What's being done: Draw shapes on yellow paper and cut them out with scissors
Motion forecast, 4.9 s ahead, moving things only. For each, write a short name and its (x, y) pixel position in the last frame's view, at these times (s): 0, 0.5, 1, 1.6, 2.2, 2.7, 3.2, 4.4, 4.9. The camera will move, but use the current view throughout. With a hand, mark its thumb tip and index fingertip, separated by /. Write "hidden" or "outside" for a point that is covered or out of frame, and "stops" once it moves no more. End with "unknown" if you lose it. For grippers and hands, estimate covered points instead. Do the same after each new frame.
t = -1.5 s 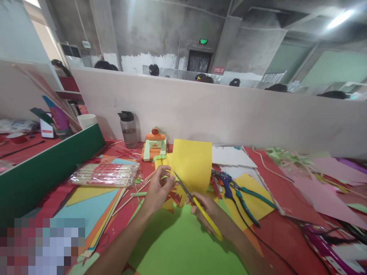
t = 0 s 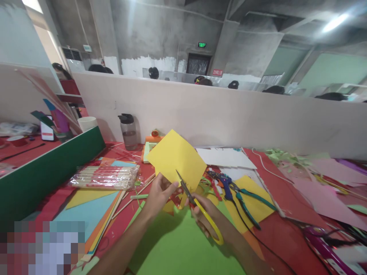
yellow paper sheet: (177, 160) (167, 168) (165, 166) (170, 167) (167, 167) (171, 168) (174, 169) hidden (176, 165)
left hand: (180, 180)/(176, 177) (182, 184)/(183, 185) (181, 185)/(181, 188) (181, 185)/(182, 179) (179, 182)/(177, 190) (181, 185)/(178, 198) (178, 178)/(177, 179) unknown

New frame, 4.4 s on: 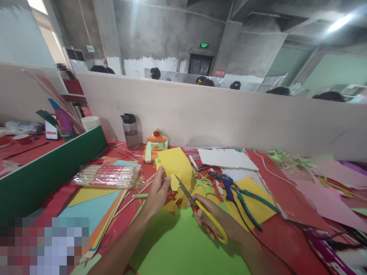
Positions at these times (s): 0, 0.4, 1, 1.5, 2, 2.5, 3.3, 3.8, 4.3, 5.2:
yellow paper sheet: hidden (177, 165) (184, 167) (185, 164) (187, 167) (198, 171) (202, 173) (199, 186) (198, 183) (199, 186)

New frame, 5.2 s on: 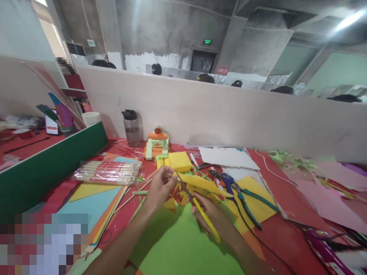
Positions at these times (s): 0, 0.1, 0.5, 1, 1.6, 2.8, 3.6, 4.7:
yellow paper sheet: (201, 184) (201, 184) (202, 183) (205, 180) (188, 159) (192, 159) (195, 159) (204, 178)
left hand: (179, 174)/(174, 175) (179, 174)/(174, 175) (178, 174)/(174, 174) (178, 175)/(175, 178) (181, 178)/(176, 185) (181, 176)/(177, 187) (183, 178)/(179, 187) (183, 182)/(177, 190)
right hand: (186, 208)/(186, 203) (186, 208)/(186, 202) (187, 208)/(186, 203) (189, 202)/(187, 203) (193, 201)/(187, 202) (188, 205)/(186, 202) (188, 200)/(188, 202) (191, 206)/(193, 205)

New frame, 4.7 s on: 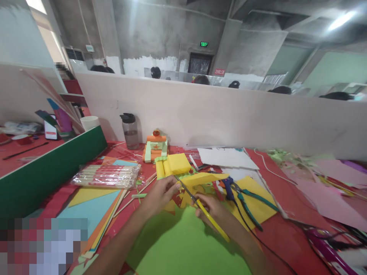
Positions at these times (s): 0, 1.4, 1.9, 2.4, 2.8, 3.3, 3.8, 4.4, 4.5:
yellow-handled scissors: (199, 203) (204, 198) (213, 217) (211, 202) (210, 193) (204, 197) (207, 192) (204, 190) (204, 190)
yellow paper sheet: (202, 180) (216, 211) stops
small yellow paper cutout: hidden hidden hidden (182, 194) (190, 201) (191, 203) (190, 199) (182, 189) (182, 189)
left hand: (182, 184)/(175, 192) (182, 192)/(181, 195) (187, 200)/(190, 203) (186, 192)/(180, 198) (191, 199)/(185, 204) (194, 203)/(187, 208) (192, 195)/(187, 199) (184, 183)/(179, 188) (183, 183)/(179, 188)
right hand: (191, 208)/(192, 207) (197, 199)/(196, 202) (213, 229)/(202, 228) unknown

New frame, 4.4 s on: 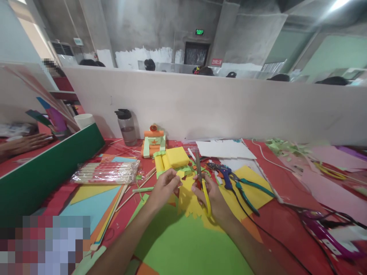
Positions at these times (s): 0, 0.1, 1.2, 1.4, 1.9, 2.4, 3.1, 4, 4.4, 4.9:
yellow-handled scissors: (203, 181) (203, 181) (194, 192) stops
right hand: (191, 187)/(194, 180) (191, 187)/(194, 180) (187, 193)/(184, 194) (187, 192)/(185, 193) (186, 191)/(186, 193) (186, 190)/(187, 194) (186, 195)/(186, 195) stops

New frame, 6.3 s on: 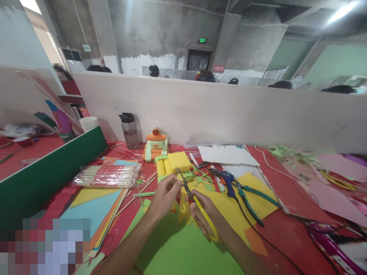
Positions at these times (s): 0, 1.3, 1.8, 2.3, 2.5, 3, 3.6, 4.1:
yellow-handled scissors: (194, 199) (206, 189) (206, 190) (195, 198) stops
small yellow paper cutout: (180, 179) (191, 194) (186, 186) (179, 179) stops
left hand: (182, 180)/(180, 188) (190, 192)/(190, 198) (187, 186)/(185, 192) (180, 177)/(178, 186) (182, 178)/(180, 188) (182, 179)/(180, 188) (181, 177)/(180, 186) (179, 176)/(179, 185)
right hand: (188, 199)/(187, 203) (192, 195)/(197, 186) (195, 190)/(196, 187) (187, 201)/(186, 199) (187, 200)/(187, 200) (188, 199)/(187, 200) stops

